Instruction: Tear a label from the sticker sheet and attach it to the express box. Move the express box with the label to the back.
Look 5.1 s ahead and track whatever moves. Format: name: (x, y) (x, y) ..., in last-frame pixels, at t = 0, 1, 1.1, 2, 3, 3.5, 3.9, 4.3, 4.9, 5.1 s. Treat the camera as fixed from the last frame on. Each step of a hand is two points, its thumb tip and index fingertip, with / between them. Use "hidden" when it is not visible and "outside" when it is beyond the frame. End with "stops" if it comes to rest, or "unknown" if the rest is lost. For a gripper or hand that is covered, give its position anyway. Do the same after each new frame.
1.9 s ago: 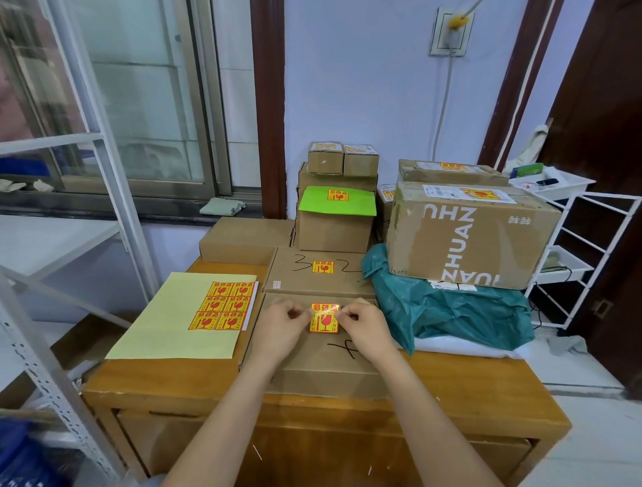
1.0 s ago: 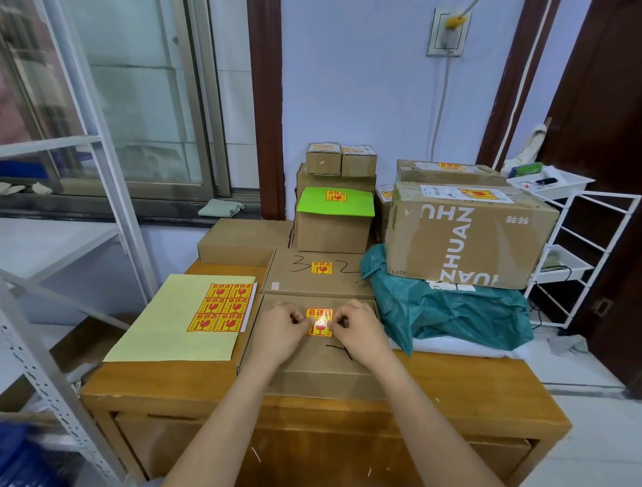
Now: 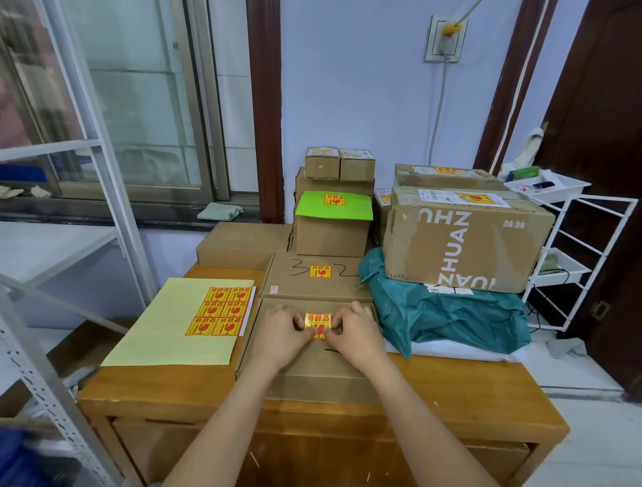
plain flat cardboard box: (244, 244) (244, 244) (244, 244) (244, 244) (244, 244) (244, 244) (244, 244) (247, 239) (230, 238) (224, 220)
left hand: (316, 326)/(302, 331) (311, 318)/(296, 306) (307, 317)/(293, 305) (309, 316)/(292, 305) (289, 310)/(294, 316) (244, 262)/(246, 257) (231, 246)/(222, 238) (223, 240)/(218, 235) (206, 241)/(193, 238) (202, 230)/(183, 224)
right hand: (323, 326)/(330, 324) (329, 326)/(310, 323) (331, 323)/(314, 320) (336, 322)/(318, 322) (341, 313)/(337, 324) (298, 267)/(293, 265) (267, 251)/(269, 254) (264, 249)/(273, 252) (249, 238)/(259, 238) (245, 228)/(253, 220)

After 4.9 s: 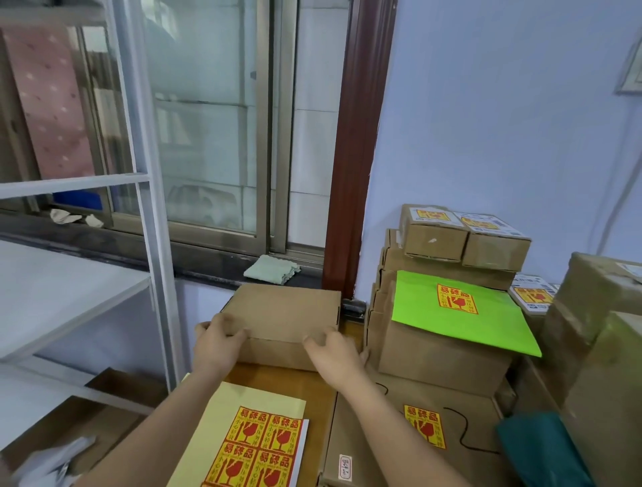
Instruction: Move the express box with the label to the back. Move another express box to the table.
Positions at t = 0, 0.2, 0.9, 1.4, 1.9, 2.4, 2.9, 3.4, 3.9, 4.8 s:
plain flat cardboard box: (280, 323) (277, 300) (310, 366) outside outside (390, 431) (379, 420) (402, 458) (403, 418) outside
left hand: (247, 326)/(231, 315) (243, 314)/(220, 299) (235, 355)/(159, 334) outside outside (345, 447)/(264, 413) (331, 432)/(260, 404) outside/(255, 453) (352, 440)/(273, 397) outside
right hand: (308, 334)/(321, 330) (305, 323)/(317, 306) (447, 377)/(450, 365) outside/(604, 476) outside outside/(527, 425) (503, 475)/(505, 413) outside/(573, 477) outside/(562, 437) outside

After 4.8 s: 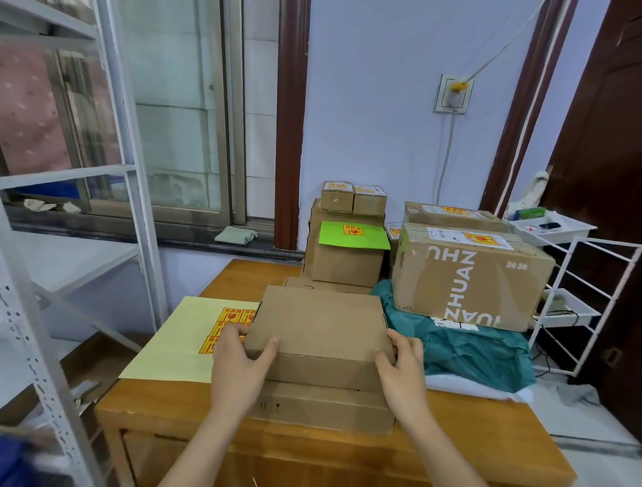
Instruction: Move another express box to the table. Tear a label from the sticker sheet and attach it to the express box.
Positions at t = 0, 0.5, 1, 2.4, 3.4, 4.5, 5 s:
yellow and red fragile label: (211, 344) (211, 344) (211, 344) (213, 340) (205, 326) (336, 303) (335, 304)
left hand: (275, 336)/(251, 328) (283, 335)/(268, 316) (203, 343)/(194, 338) (214, 342)/(203, 336) (199, 328)/(189, 315) (329, 293)/(326, 291) (325, 290)/(327, 293)
right hand: (379, 351)/(385, 327) (334, 309)/(330, 300) (307, 310)/(303, 303) (311, 308)/(305, 312) (312, 307)/(304, 311) (347, 296)/(345, 295) (344, 301)/(340, 313)

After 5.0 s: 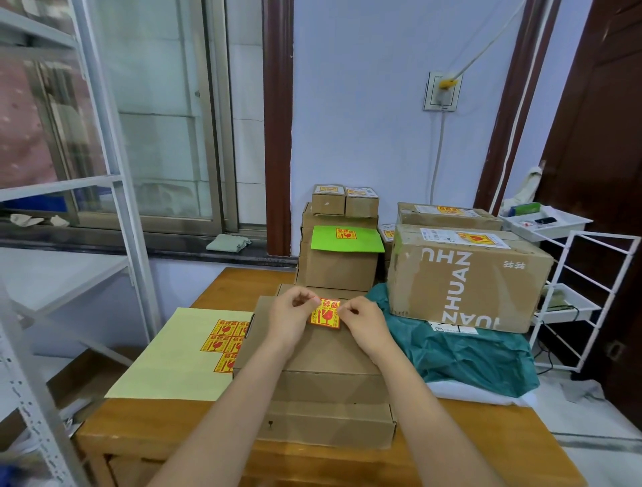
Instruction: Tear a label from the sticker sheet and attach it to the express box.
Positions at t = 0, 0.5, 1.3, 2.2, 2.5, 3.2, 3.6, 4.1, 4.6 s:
yellow and red fragile label: (326, 313) (323, 318) (321, 324) stops
left hand: (317, 298)/(319, 301) (316, 302)/(316, 300) (312, 308)/(315, 307) (312, 316)/(317, 309) (313, 325)/(318, 308) (314, 335)/(318, 302) (319, 326)/(316, 303) (298, 316)/(310, 302) (310, 315)/(308, 297)
right hand: (337, 308)/(334, 321) (331, 311)/(330, 327) (327, 317)/(332, 328) (325, 322)/(333, 328) (315, 327)/(331, 325) (322, 325)/(329, 312) (322, 319)/(330, 312) (335, 314)/(331, 310) (331, 316)/(332, 311)

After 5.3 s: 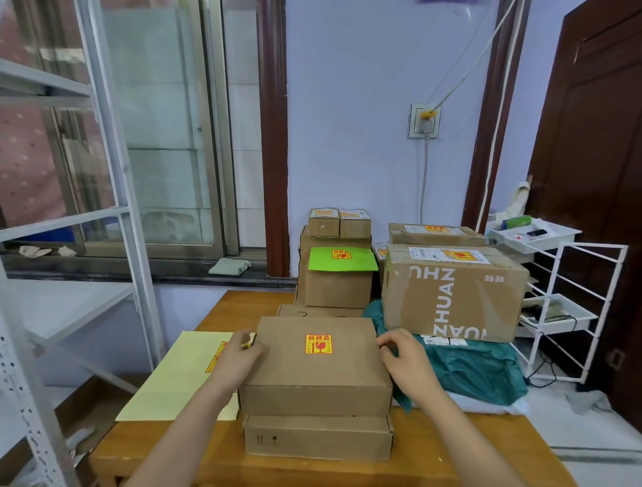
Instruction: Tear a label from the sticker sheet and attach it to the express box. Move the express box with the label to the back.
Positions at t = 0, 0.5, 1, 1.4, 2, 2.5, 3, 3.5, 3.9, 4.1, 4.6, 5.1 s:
plain flat cardboard box: (316, 363) (310, 358) (285, 316) (269, 299) (239, 277) (240, 265) (237, 275) (240, 285) stops
yellow and red fragile label: (318, 344) (314, 338) (289, 298) (272, 283) (242, 267) (243, 260) (239, 272) (244, 286) (249, 284) stops
left hand: (263, 339)/(253, 327) (255, 351)/(255, 338) (226, 315)/(226, 310) (214, 299)/(214, 294) (194, 276)/(184, 285) (193, 266)/(196, 270) (193, 280)/(193, 282) (211, 299)/(198, 288) (236, 301)/(225, 296) (238, 301)/(227, 293) (242, 298)/(239, 295) (285, 322)/(278, 324)
right hand: (383, 346)/(372, 343) (376, 352)/(375, 349) (341, 314)/(348, 302) (318, 297)/(328, 279) (281, 282)/(290, 268) (275, 278)/(282, 266) (262, 285)/(277, 275) (256, 304)/(259, 299) (262, 303)/(263, 299) (262, 302)/(267, 297) (271, 295)/(276, 293) (317, 328)/(320, 317)

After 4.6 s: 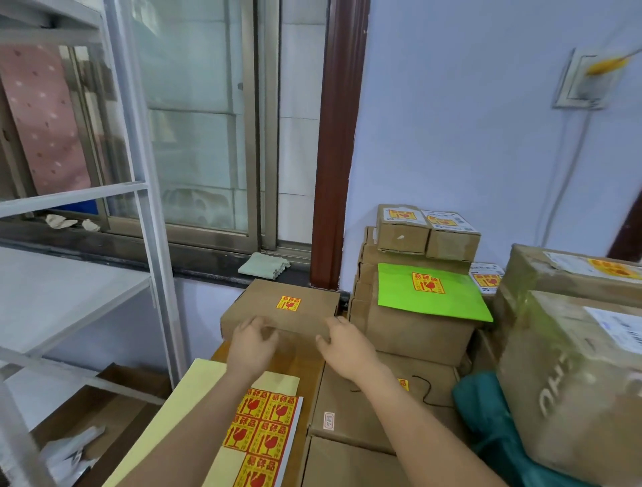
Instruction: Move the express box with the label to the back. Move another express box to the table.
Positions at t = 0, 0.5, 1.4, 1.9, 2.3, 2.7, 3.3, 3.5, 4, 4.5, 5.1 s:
flat cardboard box marked 3-2: (389, 400) (389, 400) (375, 411) (371, 410) (366, 407) (362, 399) (336, 387) (320, 381) (289, 365) (269, 354) (273, 307)
left hand: (276, 327)/(272, 319) (338, 388)/(325, 381) (317, 418)/(300, 396) (309, 415)/(300, 409) (304, 417)/(293, 404) (296, 410)/(288, 398) (258, 388)/(255, 381) (235, 384)/(234, 376) (196, 359)/(194, 364) (189, 334)/(178, 347) (204, 288)/(203, 294)
right hand: (318, 332)/(324, 326) (391, 413)/(392, 385) (420, 456)/(421, 426) (431, 457)/(435, 437) (432, 450)/(433, 420) (433, 445)/(433, 414) (425, 424)/(419, 394) (405, 415)/(402, 382) (355, 384)/(369, 343) (324, 382)/(345, 346) (317, 327)/(333, 306)

